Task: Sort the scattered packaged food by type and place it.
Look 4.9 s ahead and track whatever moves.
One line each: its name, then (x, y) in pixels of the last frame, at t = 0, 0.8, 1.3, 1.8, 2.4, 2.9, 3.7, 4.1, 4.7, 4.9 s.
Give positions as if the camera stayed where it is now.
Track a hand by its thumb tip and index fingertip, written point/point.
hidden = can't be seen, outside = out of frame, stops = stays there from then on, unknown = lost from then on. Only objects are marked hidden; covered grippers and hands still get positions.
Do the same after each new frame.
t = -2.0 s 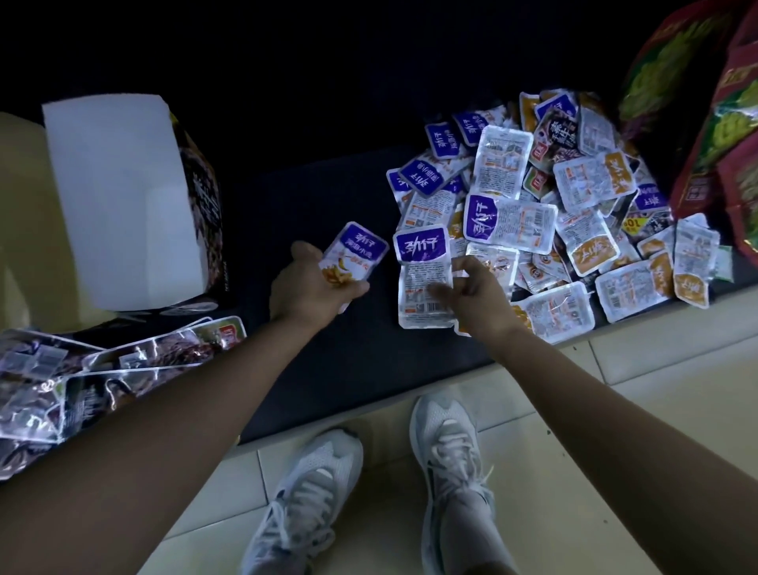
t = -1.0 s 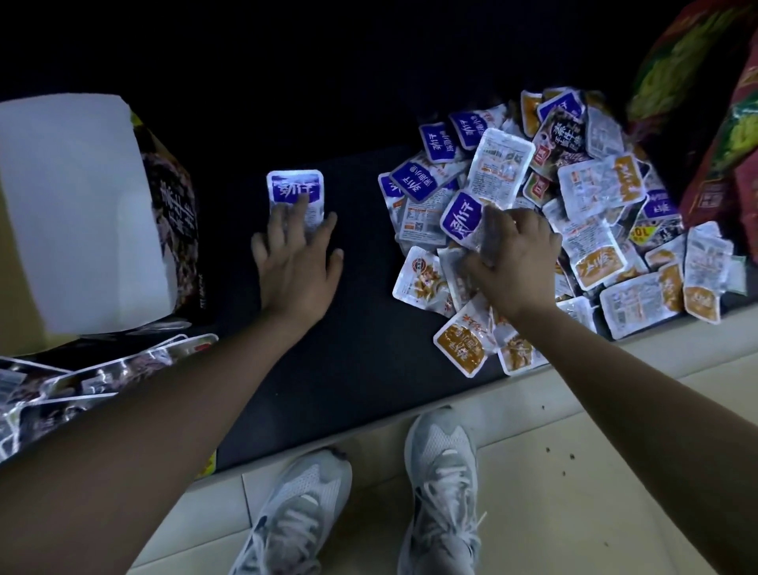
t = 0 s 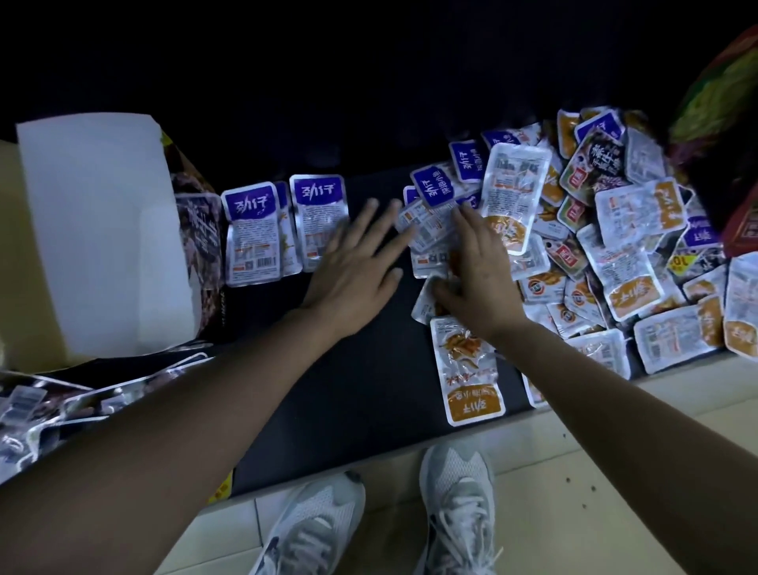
purple-label snack packet: (429, 210) (352, 205) (336, 204) stops
purple-label snack packet: hidden (468, 311) (457, 297) (339, 234) (326, 246) (319, 254) stops
orange-label snack packet: (467, 370) (467, 370) (467, 370) (448, 384) (437, 353) (451, 330) (432, 385) (400, 434) stops
orange-label snack packet: (513, 197) (513, 197) (513, 197) (513, 197) (513, 197) (513, 197) (473, 249) (406, 263) (388, 293) (388, 293)
orange-label snack packet: hidden hidden (521, 274) (535, 295) (535, 295) (531, 285) (474, 346) (453, 359) (444, 397) (452, 400)
left hand: (401, 265)/(413, 221) (367, 267)/(367, 229) (441, 299)/(439, 255) (322, 257)/(292, 212) (373, 299)/(379, 251) (458, 288)/(477, 250) (449, 359)/(452, 287) (447, 347)/(442, 287) (459, 342)/(470, 288) (456, 328)/(466, 273)
right hand: (434, 279)/(455, 213) (465, 267)/(465, 233) (466, 336)/(487, 269) (437, 340)/(446, 281) (423, 369)/(426, 304) (490, 331)/(505, 280) (467, 339)/(473, 294) (465, 355)/(463, 305) (531, 358)/(529, 298) (496, 379)/(489, 317)

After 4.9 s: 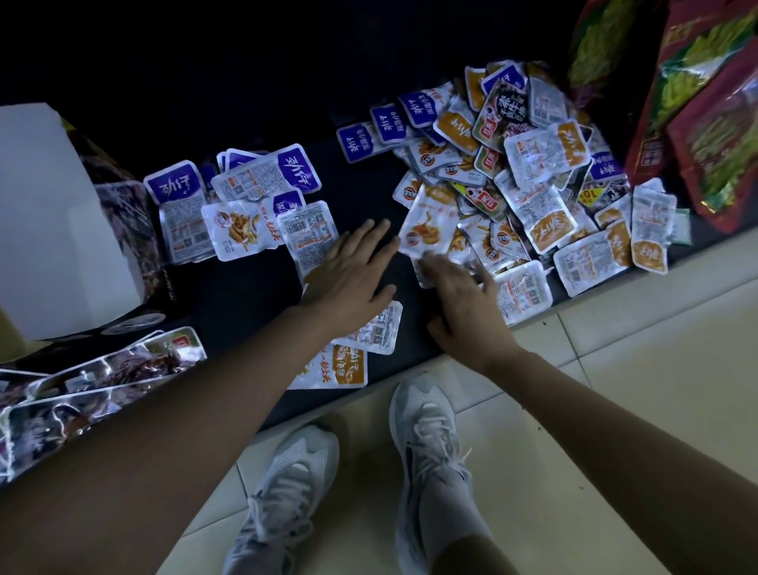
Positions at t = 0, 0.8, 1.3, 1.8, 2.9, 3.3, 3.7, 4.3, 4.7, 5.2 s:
orange-label snack packet: (328, 368) (328, 368) (328, 368) (328, 368) (320, 386) stops
orange-label snack packet: (310, 241) (310, 241) (310, 241) (310, 241) (358, 274) (373, 252) hidden hidden hidden hidden
orange-label snack packet: (515, 295) (504, 295) (440, 314) (406, 329) (405, 337) stops
orange-label snack packet: (538, 211) (538, 211) (538, 211) (538, 211) (538, 211) (538, 211) (486, 221) (483, 229) (471, 239) (463, 220)
left hand: (393, 277)/(396, 227) (398, 287)/(396, 281) (406, 283)/(407, 268) (384, 258)/(384, 237) (360, 374)/(329, 275) (384, 271)/(370, 239) (421, 239)/(413, 221) (421, 205)/(416, 184) (416, 223)/(399, 199) (424, 208)/(415, 217)
right hand: (435, 319)/(424, 265) (472, 299)/(475, 257) (472, 297)/(471, 252) (426, 280)/(429, 229) (365, 329)/(394, 256) (454, 245)/(471, 199) (481, 258)/(496, 211) (486, 254)/(491, 221) (472, 266)/(481, 230) (460, 237)/(491, 211)

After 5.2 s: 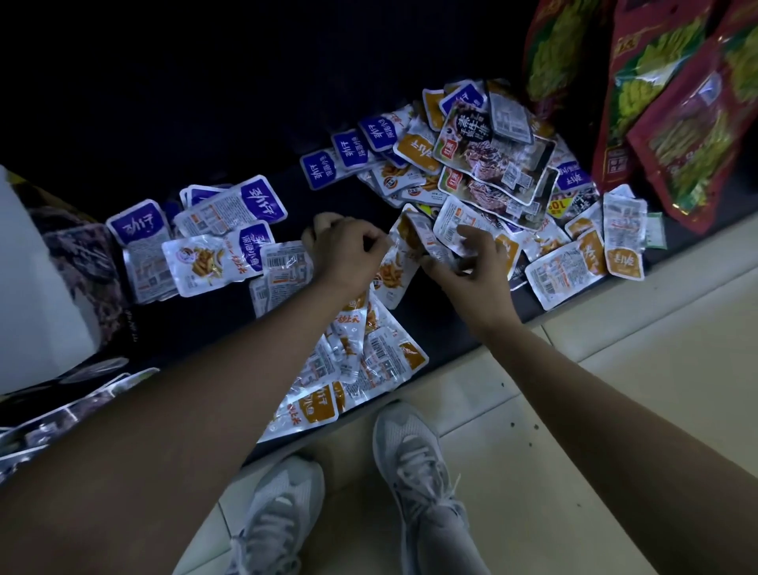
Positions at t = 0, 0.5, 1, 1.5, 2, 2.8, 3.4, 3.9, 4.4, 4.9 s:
orange-label snack packet: (429, 241) (411, 288) hidden hidden hidden hidden hidden hidden hidden hidden
orange-label snack packet: (476, 235) (442, 254) (416, 302) (422, 330) (422, 330) (422, 330) (422, 330) (422, 330) hidden hidden
bunch of dark meat snack packets: (494, 152) (494, 152) (494, 152) (494, 152) (461, 186) (393, 242) (381, 282) (368, 269) (346, 288) (311, 313)
dark meat snack packet: hidden hidden hidden hidden hidden (463, 194) (391, 244) (377, 260) (359, 304) (319, 341)
dark meat snack packet with yellow corner: hidden hidden hidden hidden hidden hidden (464, 204) (460, 213) (399, 246) (357, 292)
left hand: (387, 231)/(381, 240) (369, 257)/(365, 248) (377, 263)/(375, 240) (388, 248)/(385, 248) (419, 225)/(419, 217) (372, 224)/(365, 220) (339, 228)/(364, 249) (363, 251)/(357, 251) (348, 273)/(344, 274) (327, 284)/(282, 278)
right hand: (425, 258)/(456, 229) (433, 278)/(443, 238) (394, 308)/(394, 271) (466, 243)/(465, 207) (462, 237)/(479, 188) (461, 235)/(464, 208) (417, 282)/(411, 286) (447, 271)/(454, 233) (422, 292)/(391, 281) (392, 345)/(362, 307)

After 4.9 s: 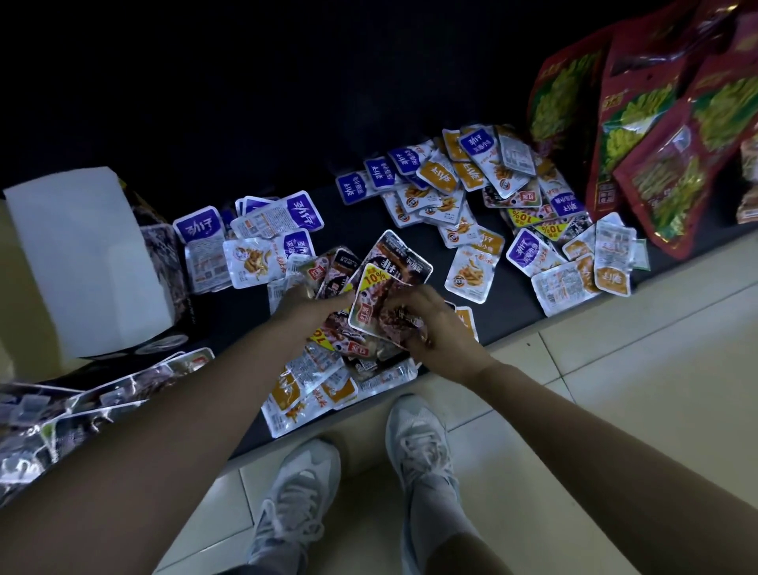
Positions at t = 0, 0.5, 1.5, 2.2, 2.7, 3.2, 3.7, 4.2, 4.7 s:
bunch of dark meat snack packets: (343, 308) (338, 286) (43, 461) (90, 417) (67, 405) stops
left hand: (362, 282)/(318, 278) (331, 294)/(298, 282) (36, 480)/(64, 473) (113, 466)/(104, 407) (174, 400)/(188, 390) (331, 386)/(297, 323) (342, 336)/(333, 299) (294, 285)/(297, 255) (340, 308)/(328, 279)
right hand: (413, 336)/(389, 304) (378, 275)/(416, 266) (95, 468)/(102, 405) (176, 465)/(123, 404) (299, 356)/(284, 339) (388, 363)/(385, 296) (371, 342)/(377, 284) (357, 346)/(349, 299) (407, 303)/(419, 265)

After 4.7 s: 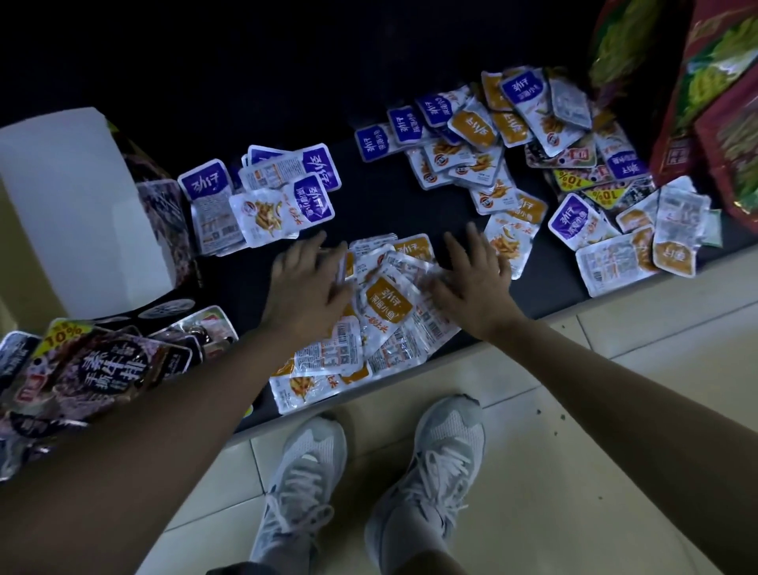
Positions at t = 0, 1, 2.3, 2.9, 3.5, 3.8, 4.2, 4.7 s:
purple-label snack packet: hidden hidden (476, 200) (444, 232) (435, 243) (410, 279) (429, 259) (359, 224)
orange-label snack packet: hidden hidden hidden (379, 220) (336, 220) (311, 232) (329, 300) (330, 312)
left hand: (354, 278)/(342, 246) (433, 223)/(438, 201) (425, 178)/(416, 199) (380, 225)/(384, 212) (314, 212)/(317, 214) (282, 229)/(285, 215) (306, 287)/(309, 285) (346, 236)/(340, 227)
right hand: (429, 275)/(444, 233) (466, 248)/(469, 223) (486, 210)/(497, 205) (465, 230)/(464, 217) (437, 233)/(455, 214) (406, 268)/(415, 246) (428, 244)/(440, 230) (375, 224)/(381, 212)

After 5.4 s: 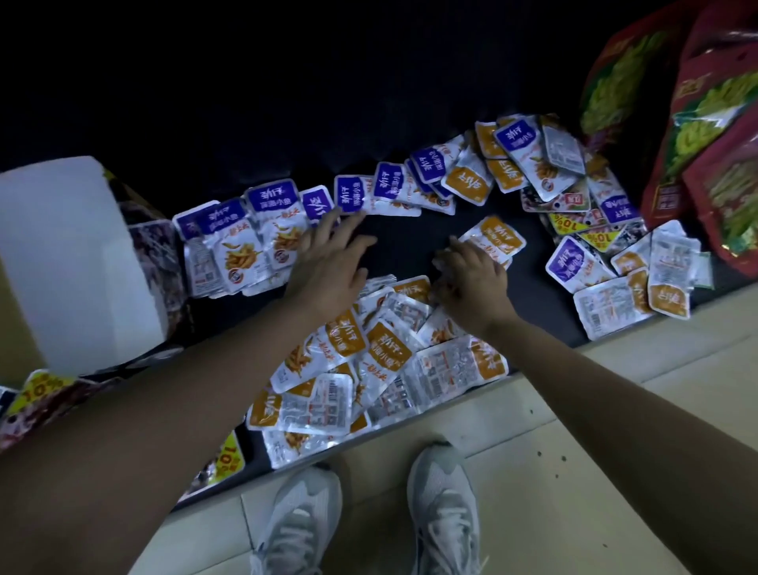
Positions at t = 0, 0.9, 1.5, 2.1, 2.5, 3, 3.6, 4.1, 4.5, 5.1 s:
orange-label snack packet: hidden (490, 202) (499, 220) (502, 216) (508, 238) (508, 238) (502, 231) (506, 237) (480, 267) hidden
purple-label snack packet: (578, 266) (578, 266) (578, 266) (578, 266) (578, 266) (578, 266) (578, 266) (578, 266) (578, 266) (530, 286)
orange-label snack packet: (612, 305) (612, 305) (612, 305) (612, 305) (612, 305) (612, 305) (612, 305) (612, 305) (612, 305) (584, 289)
left hand: (363, 264)/(374, 233) (442, 219)/(446, 175) (445, 227)/(445, 194) (443, 219)/(432, 182) (413, 239)/(408, 210) (384, 267)/(373, 219) (399, 246)/(381, 203) (465, 328)/(451, 298) (466, 296)/(475, 258) (497, 309)/(477, 295)
right hand: (439, 281)/(435, 254) (486, 241)/(490, 226) (495, 246)/(502, 235) (489, 248)/(493, 237) (435, 241)/(447, 194) (426, 249)/(421, 211) (497, 285)/(510, 241) (526, 297)/(515, 263) (507, 283)/(493, 271) (536, 323)/(550, 273)

